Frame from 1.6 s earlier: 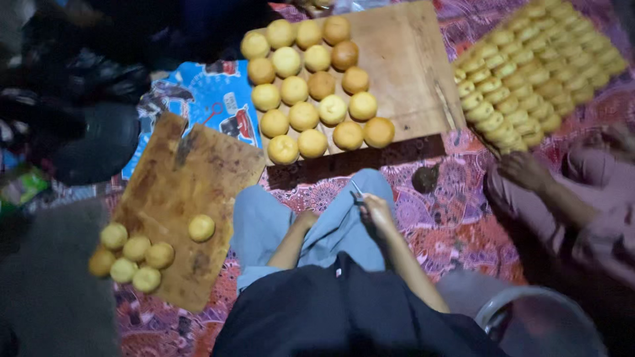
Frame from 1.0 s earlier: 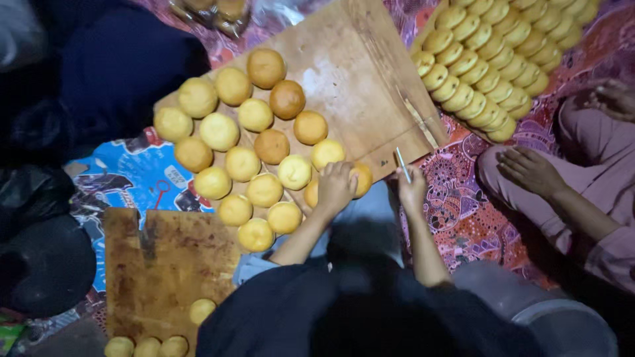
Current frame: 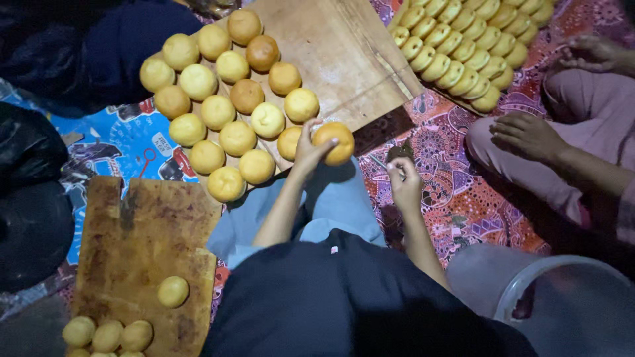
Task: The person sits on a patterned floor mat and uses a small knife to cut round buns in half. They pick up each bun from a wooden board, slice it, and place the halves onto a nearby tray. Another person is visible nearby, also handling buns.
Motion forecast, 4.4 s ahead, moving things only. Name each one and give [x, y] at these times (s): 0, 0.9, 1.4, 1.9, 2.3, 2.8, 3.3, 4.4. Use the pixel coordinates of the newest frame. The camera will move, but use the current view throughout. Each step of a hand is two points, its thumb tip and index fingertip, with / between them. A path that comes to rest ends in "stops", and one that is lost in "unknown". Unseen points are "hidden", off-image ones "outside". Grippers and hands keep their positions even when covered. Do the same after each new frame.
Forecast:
small metal knife: [386, 166] [318, 173] [319, 174] [326, 165] [327, 175] hidden hidden hidden
golden-orange bun: [333, 143] [278, 172] [280, 172] [300, 170] [306, 176] stops
left hand: [334, 141]/[322, 122] [271, 171]/[261, 152] [277, 169]/[268, 149] [298, 163]/[294, 149] [297, 164]/[301, 156] [296, 164]/[301, 158] stops
right hand: [388, 167]/[389, 166] [333, 161]/[331, 172] [333, 160]/[331, 172] [321, 160]/[324, 166] [325, 166]/[329, 173] [317, 161]/[323, 171] [317, 158]/[319, 166] [315, 156]/[317, 165]

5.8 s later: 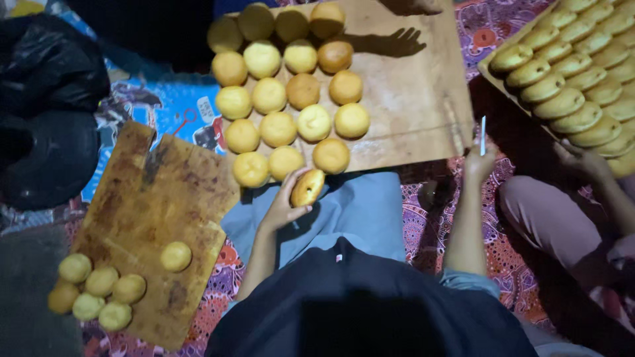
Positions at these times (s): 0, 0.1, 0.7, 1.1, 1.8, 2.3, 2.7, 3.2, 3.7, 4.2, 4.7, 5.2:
small metal knife: [483, 137] [478, 145] [476, 177] [474, 191] [386, 175] hidden hidden hidden hidden [503, 181] [494, 175] [362, 175]
golden-orange bun: [308, 187] [324, 186] [436, 158] [446, 163] [434, 170] stops
yellow bun: [351, 120] [351, 120] [351, 120] [351, 120] [348, 164] [335, 196] [341, 194] [371, 197] [406, 169] [441, 155] [448, 148] [453, 139]
left hand: [314, 210]/[312, 169] [329, 207]/[330, 167] [430, 173]/[455, 149] [446, 188]/[468, 153] [343, 155]/[338, 142] [334, 184]/[336, 174] [337, 181]/[341, 173] [366, 177]/[368, 171] [420, 173]/[417, 153] [435, 170]/[463, 150] [446, 170]/[451, 130] [179, 239]/[165, 245]
right hand: [479, 137]/[480, 141] [474, 150]/[472, 152] [471, 187]/[464, 186] [469, 200]/[463, 199] [397, 177]/[394, 178] [356, 191]/[358, 195] [360, 184]/[362, 191] [382, 176]/[384, 183] [429, 152]/[430, 159] [526, 173]/[513, 183] [512, 167]/[503, 174] [358, 165]/[361, 176]

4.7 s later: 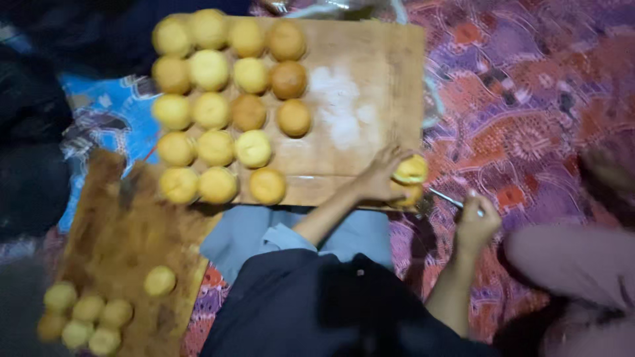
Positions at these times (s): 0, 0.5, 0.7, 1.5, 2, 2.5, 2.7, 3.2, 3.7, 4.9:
small metal knife: [453, 201] [319, 200] [296, 217] [304, 212] [405, 152] [399, 146] [404, 142] [408, 141] hidden [513, 127]
yellow bun: [410, 170] [417, 161] [420, 157] [433, 142] stops
golden-orange bun: [294, 117] [294, 117] [294, 117] [294, 117] [357, 115] [374, 135] [370, 141] [376, 150] [392, 137] [435, 123]
left hand: [405, 195]/[409, 154] [127, 271]/[111, 279] outside [269, 123]/[257, 108] [364, 107]/[352, 91] [377, 118]/[372, 106] [376, 124]/[374, 112] [374, 128]/[376, 122] [401, 125]/[398, 115] [354, 68]/[339, 47]
right hand: [471, 194]/[463, 200] [314, 190]/[319, 201] [289, 205]/[295, 212] [312, 198]/[313, 202] [415, 155]/[412, 152] [399, 130]/[400, 134] [398, 127]/[395, 132] [395, 131]/[396, 137] [417, 115]/[419, 126] [507, 140]/[509, 137]

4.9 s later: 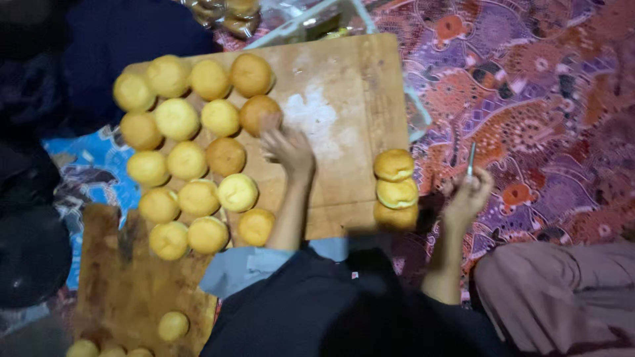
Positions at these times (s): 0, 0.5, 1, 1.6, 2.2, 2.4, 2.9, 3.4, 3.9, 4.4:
small metal knife: [471, 162] [342, 170] [333, 171] [323, 174] [427, 172] [467, 172] [476, 169] [316, 178] [276, 250] [309, 247]
dark brown bun: [260, 114] [300, 157] [298, 179] [307, 180] [350, 164] [374, 147] [383, 138] stops
golden-orange bun: [251, 74] [251, 74] [251, 74] [251, 74] [251, 74] [251, 74] [253, 65] [284, 170] [273, 238] [301, 231]
left hand: [300, 131]/[281, 115] [285, 151]/[283, 138] [280, 168]/[284, 160] [282, 163]/[293, 156] [356, 186]/[348, 144] [371, 166]/[381, 130] [289, 74]/[264, 56] [255, 160]/[253, 144] [246, 239]/[250, 225] [281, 225]/[287, 215]
right hand: [467, 176]/[470, 171] [348, 170]/[350, 169] [305, 178]/[309, 182] [304, 166]/[309, 175] [367, 149]/[367, 151] [484, 157]/[473, 162] [501, 158]/[485, 172] [323, 178]/[325, 176] [266, 239]/[271, 243] [295, 236]/[301, 243]

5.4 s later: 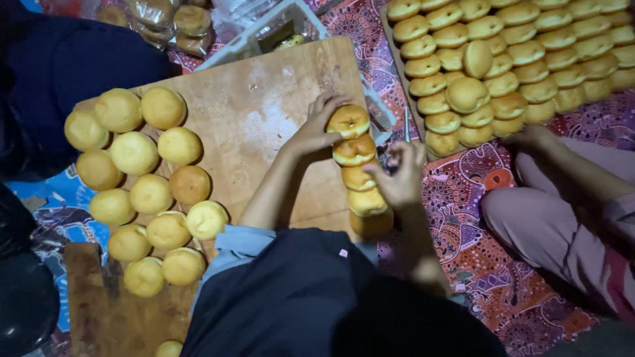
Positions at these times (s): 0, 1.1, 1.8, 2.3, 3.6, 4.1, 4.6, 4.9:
small metal knife: [407, 127] [319, 254] hidden hidden [440, 222] [303, 289] hidden hidden
pale yellow bun: [206, 220] [245, 212] [287, 306] [303, 267] [333, 97] stops
golden-orange bun: [235, 251] [235, 251] [235, 251] [235, 251] [244, 244] [253, 284] [266, 323] [271, 310]
left hand: [339, 137]/[348, 104] [245, 226]/[219, 211] [284, 310]/[286, 286] [296, 252]/[301, 244] [239, 211]/[234, 214] [242, 293]/[234, 268] [264, 310]/[263, 293] [259, 286]/[265, 272]
right hand: [368, 164]/[392, 145] [328, 253]/[325, 248] [297, 313]/[304, 316] [307, 267]/[311, 270] [457, 212]/[447, 218] [312, 286]/[313, 285] [278, 317]/[283, 317] [279, 293]/[286, 294]

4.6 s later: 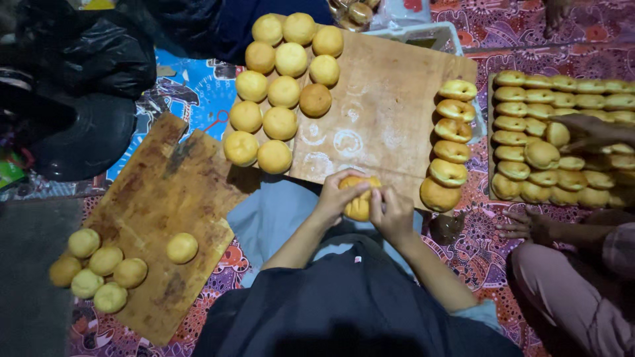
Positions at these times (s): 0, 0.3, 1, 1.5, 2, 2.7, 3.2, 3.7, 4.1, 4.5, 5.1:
small metal knife: hidden hidden hidden [525, 176] [509, 101] [533, 142] [429, 165] [395, 181] [394, 181] [393, 181] hidden
golden-orange bun: [359, 196] [358, 198] [400, 156] [479, 60] [483, 64] [467, 67] stops
brown bun: [315, 100] [315, 100] [315, 100] [315, 100] [315, 100] [315, 100] [347, 130] [362, 158] [370, 171] [367, 172] [382, 173]
left hand: [363, 184]/[364, 176] [359, 174]/[363, 170] [407, 171]/[405, 145] [459, 75]/[475, 60] [471, 74]/[473, 59] [453, 87]/[444, 68] [360, 122]/[343, 111] [349, 137]/[353, 136] [377, 159]/[377, 148] [371, 158]/[372, 149] [383, 157]/[385, 151]
right hand: [378, 189]/[380, 194] [378, 181]/[380, 187] [416, 146]/[419, 154] [542, 173]/[533, 175] [465, 121]/[501, 108] [506, 150]/[512, 151] [439, 173]/[436, 169] [403, 183]/[409, 185] [388, 173]/[392, 179] [399, 170]/[400, 175] [405, 157]/[407, 165]

